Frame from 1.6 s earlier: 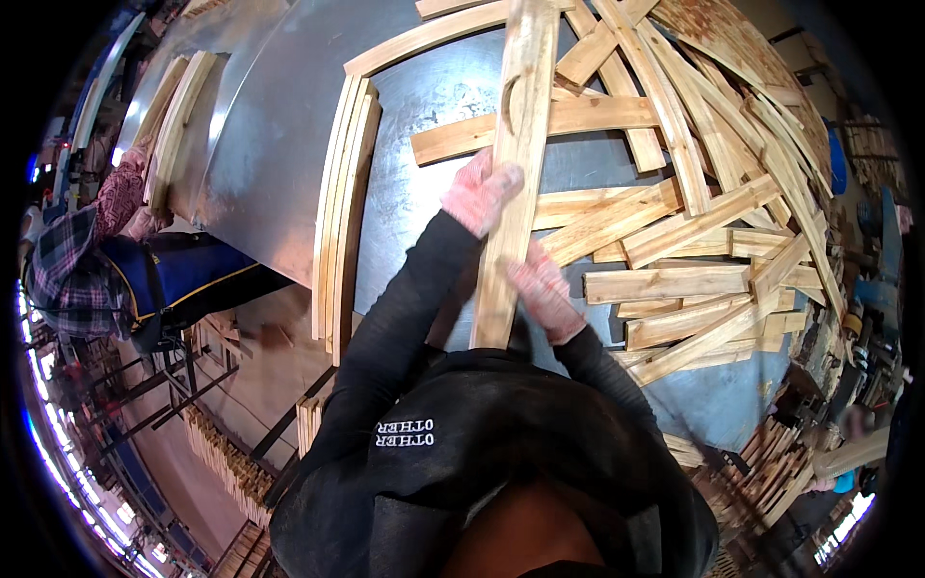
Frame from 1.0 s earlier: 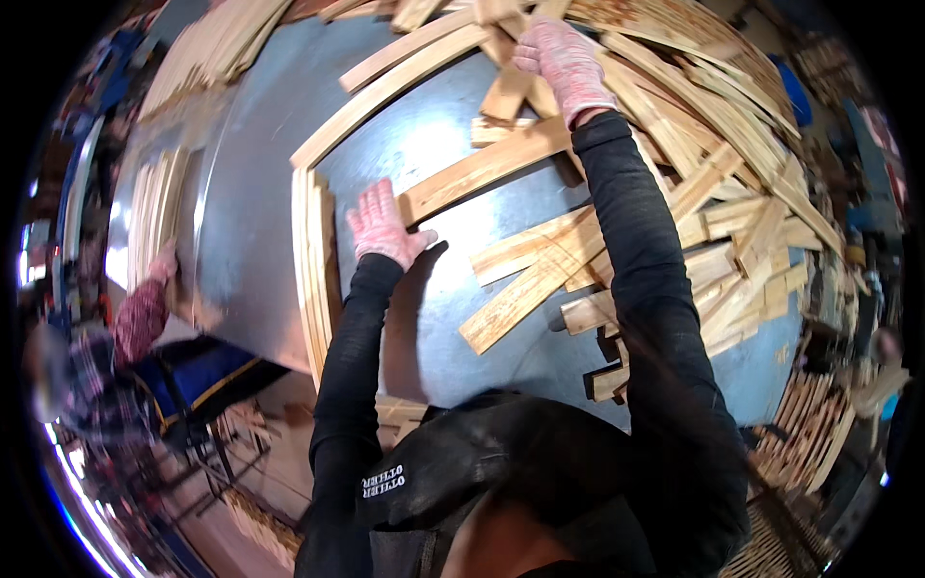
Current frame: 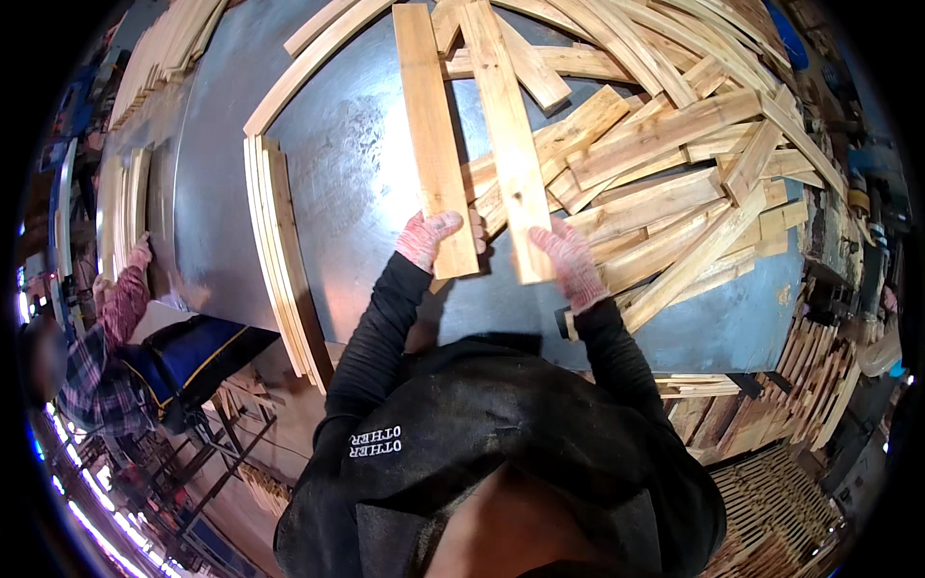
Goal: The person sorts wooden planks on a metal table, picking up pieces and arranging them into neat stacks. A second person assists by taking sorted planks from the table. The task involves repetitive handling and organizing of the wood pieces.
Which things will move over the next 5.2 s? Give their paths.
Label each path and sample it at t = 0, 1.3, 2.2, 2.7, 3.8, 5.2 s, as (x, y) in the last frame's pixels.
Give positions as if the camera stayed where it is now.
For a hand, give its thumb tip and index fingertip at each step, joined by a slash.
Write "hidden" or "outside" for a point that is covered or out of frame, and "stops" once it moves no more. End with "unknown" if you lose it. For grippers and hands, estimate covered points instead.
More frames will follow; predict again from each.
tan wooden plank: (434, 133) (420, 166) (352, 121) hidden hidden hidden
pale wooden plank: (506, 133) (486, 148) (376, 100) outside hidden hidden
stack of curved planks: (282, 260) (282, 260) (282, 260) (282, 260) (282, 260) (376, 152)
brownish wooden plank: hidden hidden hidden hidden (309, 133) (372, 189)
pair of wooden planks: hidden hidden hidden hidden (526, 207) (545, 153)
left hand: (457, 218)/(468, 209) (457, 248)/(451, 227) (373, 245)/(380, 216) (380, 213)/(380, 203) (314, 154)/(313, 141) (393, 195)/(402, 188)
right hand: (529, 236)/(521, 219) (514, 240)/(509, 226) (404, 215)/(415, 174) (479, 29)/outside (526, 273)/(555, 212) (409, 197)/(438, 153)

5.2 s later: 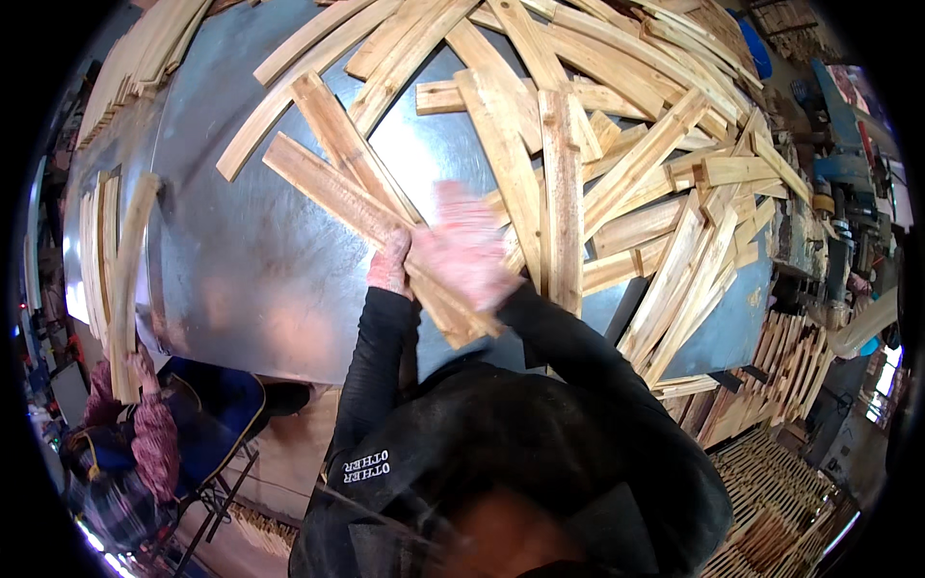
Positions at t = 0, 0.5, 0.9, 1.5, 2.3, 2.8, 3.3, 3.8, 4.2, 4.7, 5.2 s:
stack of curved planks: (373, 185) (367, 204) (302, 188) (350, 229) (341, 280) (313, 261) (250, 260) (251, 269) stops
brownish wooden plank: (369, 224) (378, 249) (291, 224) (325, 235) (321, 291) (300, 267) (232, 264) (231, 256) stops
pair of wooden planks: (556, 195) (503, 191) (393, 214) (360, 225) (354, 275) (324, 259) (260, 254) (258, 272) stops
reddish golden plank: (538, 207) (538, 207) (538, 207) (483, 253) (392, 265) (375, 276) (428, 221) (200, 189) (210, 259) (220, 252) (220, 252)
knotted wooden plank: hidden hidden (471, 100) (471, 100) (471, 100) (471, 100) (471, 100) (458, 79) (460, 93) (467, 97) (469, 149)
pale wooden plank: hidden hidden hidden hidden hidden (405, 64) (405, 64) (405, 64) (405, 64) (429, 44) hidden
left hand: (397, 234)/(401, 223) (394, 245)/(390, 239) (329, 262)/(305, 253) (369, 303)/(304, 276) (314, 295)/(338, 276) (359, 312)/(294, 299) (303, 333)/(248, 308) (237, 307)/(217, 284) (246, 260)/(226, 245) (382, 149)/(371, 127) (456, 214)/(444, 201)
right hand: (420, 238)/(448, 192) (507, 239)/(547, 182) (368, 228)/(407, 184) (479, 274)/(443, 226) (368, 218)/(360, 216) (357, 255)/(353, 246) (410, 204)/(430, 181) (418, 149)/(480, 102) (434, 150)/(501, 113) (464, 193)/(500, 158) (479, 255)/(496, 207)

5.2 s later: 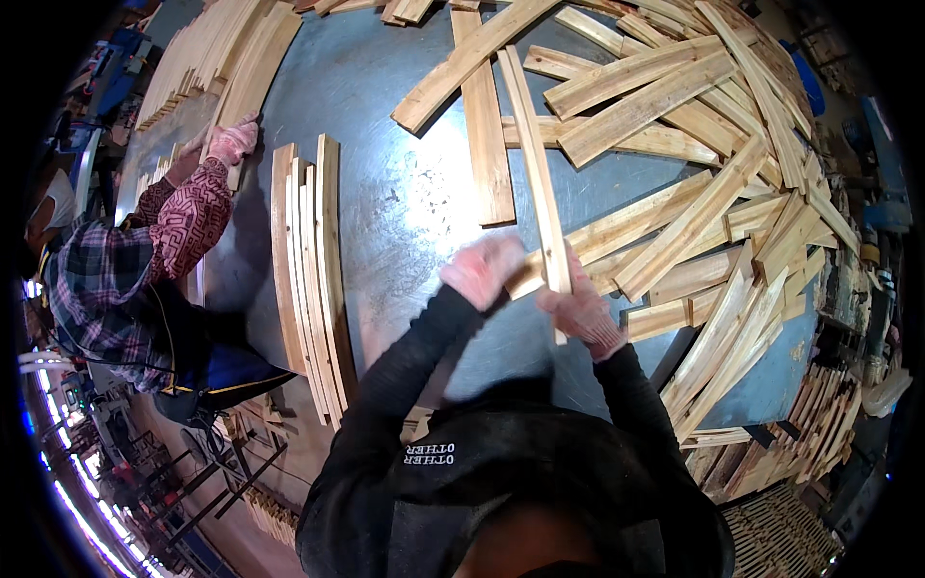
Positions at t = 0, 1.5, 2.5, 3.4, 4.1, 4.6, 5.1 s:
knotted wooden plank: (538, 188) (605, 226) (507, 291) (468, 260) (420, 292) (398, 264) outside
curved tan plank: (470, 61) (470, 61) (470, 61) (470, 61) (470, 61) (470, 61) (442, 39)
light wooden plank: (607, 231) (351, 258) (347, 292) (347, 292) hidden hidden hidden
long pale plank: hidden hidden hidden (637, 150) (531, 110) (556, 197) (543, 233)
left hand: (521, 252)/(511, 237) (366, 363)/(333, 344) (482, 297)/(475, 251) (487, 307)/(482, 297) (442, 356)/(445, 346) (443, 347)/(435, 314) (394, 59)/(344, 46)
right hand: (539, 295)/(560, 248) (657, 305)/(596, 281) (621, 398)/(582, 371) (493, 398)/(486, 370) (419, 164)/(429, 143) (484, 294)/(490, 275) outside/(524, 6)

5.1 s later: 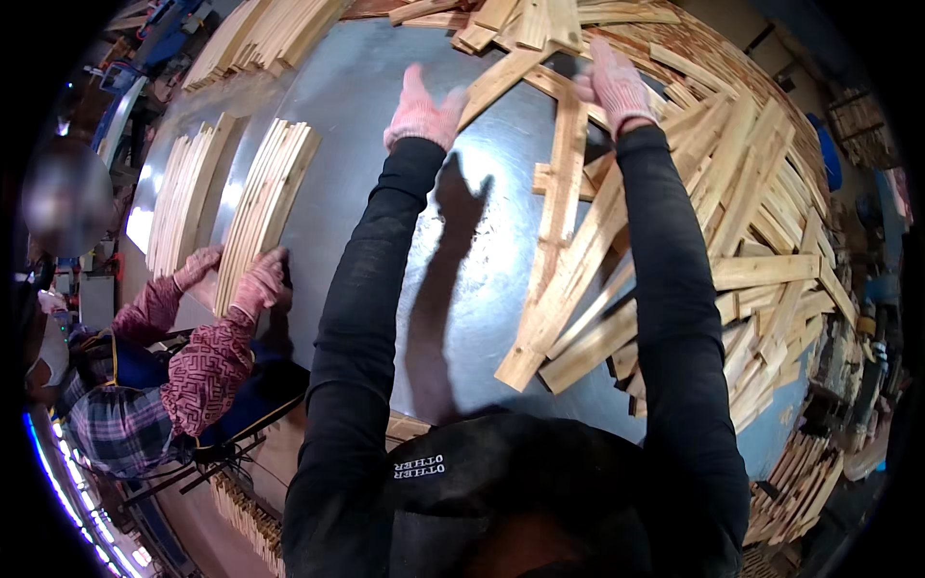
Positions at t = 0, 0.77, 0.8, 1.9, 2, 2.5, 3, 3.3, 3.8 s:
curved tan plank: (499, 79) (499, 210) (505, 212) (438, 344) (442, 351) (421, 402) (406, 551) (437, 551) (401, 523)
left hand: (456, 94)/(408, 69) (486, 317)/(474, 297) (493, 329)/(484, 309) (455, 375)/(458, 334) (455, 379)/(458, 343) (437, 456)/(412, 434) (431, 534)/(422, 542) (408, 530)/(412, 529) (413, 478)/(411, 474)
right hand: (586, 50)/(582, 62) (491, 293)/(502, 261) (485, 298)/(493, 264) (557, 308)/(611, 267) (564, 279)/(630, 262) (580, 323)/(624, 285) (587, 297)/(620, 263) (521, 375)/(532, 347) (676, 402)/(716, 394)

